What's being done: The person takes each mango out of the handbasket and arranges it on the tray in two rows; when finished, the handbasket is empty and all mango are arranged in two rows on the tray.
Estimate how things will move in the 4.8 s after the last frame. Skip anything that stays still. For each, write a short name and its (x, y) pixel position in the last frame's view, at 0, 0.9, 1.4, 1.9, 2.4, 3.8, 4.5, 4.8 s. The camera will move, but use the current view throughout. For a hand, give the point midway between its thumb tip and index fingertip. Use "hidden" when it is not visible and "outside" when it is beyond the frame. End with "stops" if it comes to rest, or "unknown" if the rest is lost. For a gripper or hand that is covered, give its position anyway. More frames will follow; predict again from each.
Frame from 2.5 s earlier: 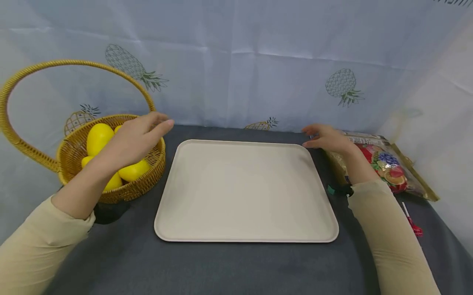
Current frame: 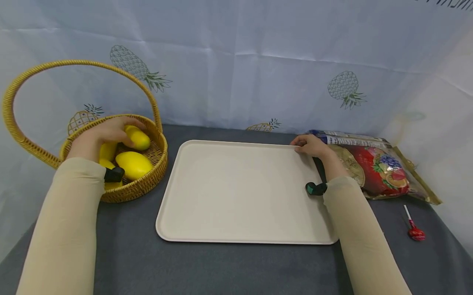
yellow mango: (137, 138) (137, 140) (140, 130) (138, 122) (158, 121) (257, 141) (269, 146) (267, 149)
left hand: (136, 135) (132, 138) (136, 130) (135, 117) (154, 112) (257, 135) (270, 141) (268, 145)

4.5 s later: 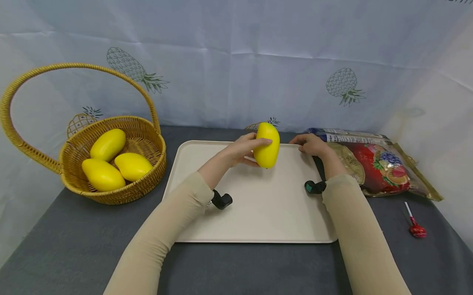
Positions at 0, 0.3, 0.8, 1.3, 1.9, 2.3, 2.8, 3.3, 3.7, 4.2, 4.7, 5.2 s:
yellow mango: (267, 145) (266, 149) (266, 154) (265, 155) (264, 154) (261, 154) stops
left hand: (268, 140) (267, 144) (266, 148) (267, 151) (264, 151) (257, 147) (254, 137) (241, 133) (217, 128) (180, 115) (158, 105) (139, 101)

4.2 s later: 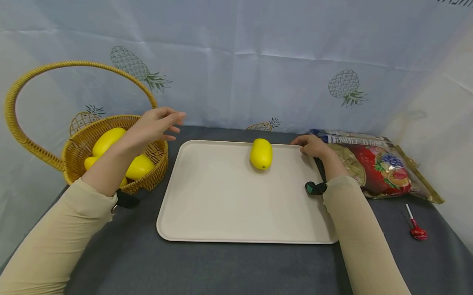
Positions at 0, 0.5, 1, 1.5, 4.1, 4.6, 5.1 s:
yellow mango: (109, 142) (109, 142) (109, 142) (109, 142) (113, 143) (112, 135) (133, 131)
left hand: (183, 114) (161, 104) (142, 100) (120, 99) (113, 132) (111, 121) unknown

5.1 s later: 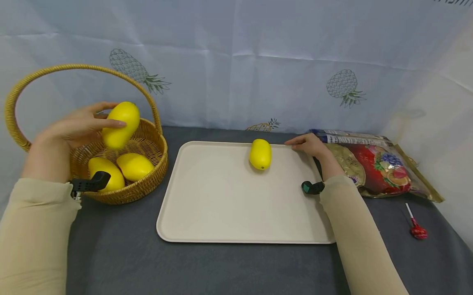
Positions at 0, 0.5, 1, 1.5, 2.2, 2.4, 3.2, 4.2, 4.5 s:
yellow mango: (133, 133) (157, 128) (190, 134) (209, 138) (220, 147) (224, 149) (234, 154) stops

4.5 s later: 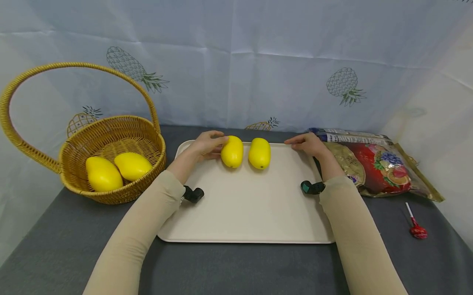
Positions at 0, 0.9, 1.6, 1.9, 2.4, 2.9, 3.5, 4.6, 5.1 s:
yellow mango: (133, 166) (133, 166) (133, 166) (133, 166) (133, 166) (133, 166) (133, 166) (132, 166) (132, 151)
left hand: (225, 135) (223, 116) (180, 103) (157, 106) (130, 112) (130, 128) (131, 147) (133, 159) (129, 144)

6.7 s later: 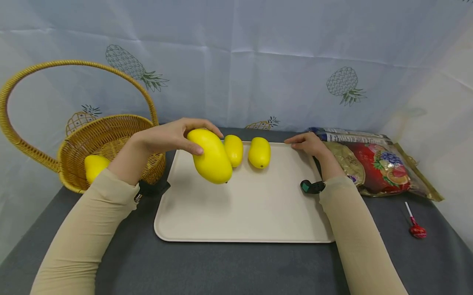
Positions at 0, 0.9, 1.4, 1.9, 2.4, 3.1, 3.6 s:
yellow mango: (210, 156) (249, 173) (258, 187) (260, 196) (262, 202) stops
left hand: (212, 146) (249, 160) (259, 174) (263, 184) stops

